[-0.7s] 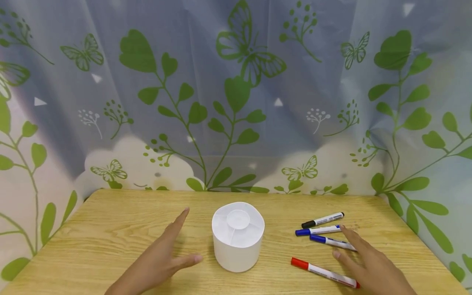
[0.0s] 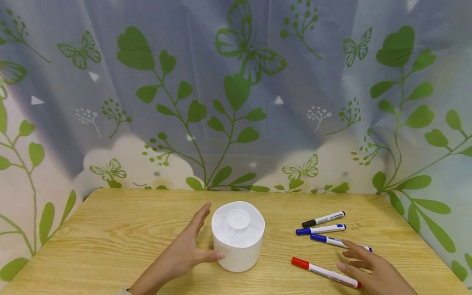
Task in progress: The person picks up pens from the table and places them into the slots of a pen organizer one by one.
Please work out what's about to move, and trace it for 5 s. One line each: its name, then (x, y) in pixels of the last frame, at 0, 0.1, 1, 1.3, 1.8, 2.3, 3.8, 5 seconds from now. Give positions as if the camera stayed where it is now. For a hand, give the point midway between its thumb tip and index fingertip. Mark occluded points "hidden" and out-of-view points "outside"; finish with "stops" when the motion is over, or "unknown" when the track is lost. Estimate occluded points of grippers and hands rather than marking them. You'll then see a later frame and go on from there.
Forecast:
red-capped white marker: (325, 273) (325, 273) (325, 273) (325, 273) (325, 273) (325, 273) (328, 249) (288, 217)
left hand: (218, 222) (220, 220) (229, 218) stops
right hand: (334, 245) (334, 246) (330, 259) (328, 260) (328, 266) (329, 269) (327, 230) (301, 198)

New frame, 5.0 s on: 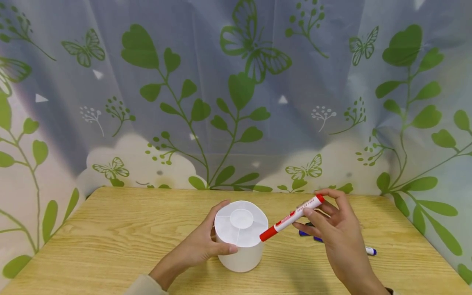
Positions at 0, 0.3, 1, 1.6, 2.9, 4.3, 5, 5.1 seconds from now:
red-capped white marker: (292, 217) (281, 217) (263, 227) (260, 232) (250, 242) stops
right hand: (305, 198) (293, 197) (271, 205) (266, 211) (295, 215) (353, 228) (351, 234) (351, 235)

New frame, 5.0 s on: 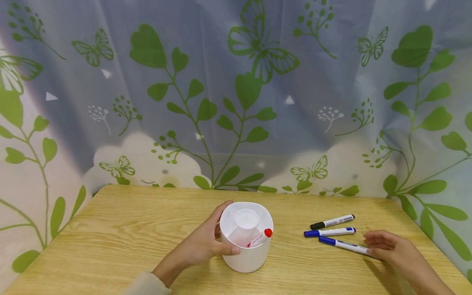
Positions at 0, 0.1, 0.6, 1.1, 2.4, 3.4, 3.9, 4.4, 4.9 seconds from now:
blue-capped white marker: (348, 247) (348, 247) (348, 248) (347, 249) (350, 237) (333, 221) (319, 213) (300, 205) (284, 209)
right hand: (357, 236) (357, 237) (353, 243) (354, 248) (352, 228) (342, 203) (330, 194) (311, 185) (295, 188)

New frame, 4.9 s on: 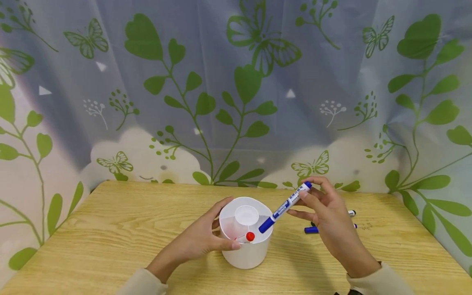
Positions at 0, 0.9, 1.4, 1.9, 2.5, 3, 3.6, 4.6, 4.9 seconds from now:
blue-capped white marker: (285, 206) (272, 217) (269, 223) (267, 228) (264, 231) (264, 231) stops
right hand: (296, 184) (280, 193) (277, 199) (271, 210) (267, 216) (267, 216) (298, 207) (335, 211) (336, 211)

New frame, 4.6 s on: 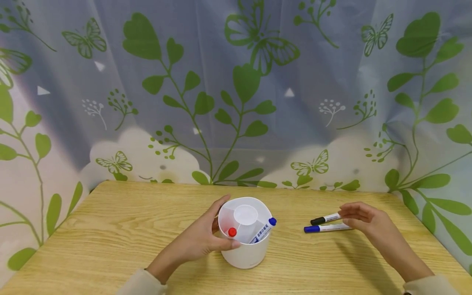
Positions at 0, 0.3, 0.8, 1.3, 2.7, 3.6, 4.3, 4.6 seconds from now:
right hand: (334, 210) (336, 210) (336, 214) (338, 219) (336, 229) (329, 219) (329, 207) (328, 202)

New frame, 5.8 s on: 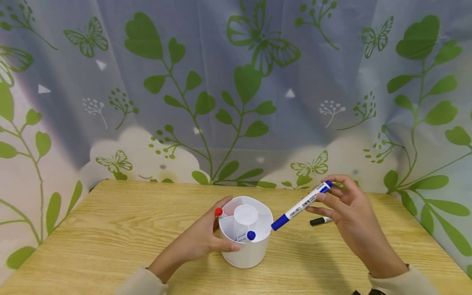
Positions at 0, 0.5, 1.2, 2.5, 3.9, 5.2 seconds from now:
blue-capped white marker: (302, 206) (285, 207) (270, 216) (265, 226) (263, 232) (263, 232)
right hand: (315, 186) (296, 186) (278, 191) (268, 206) (311, 196) (340, 202)

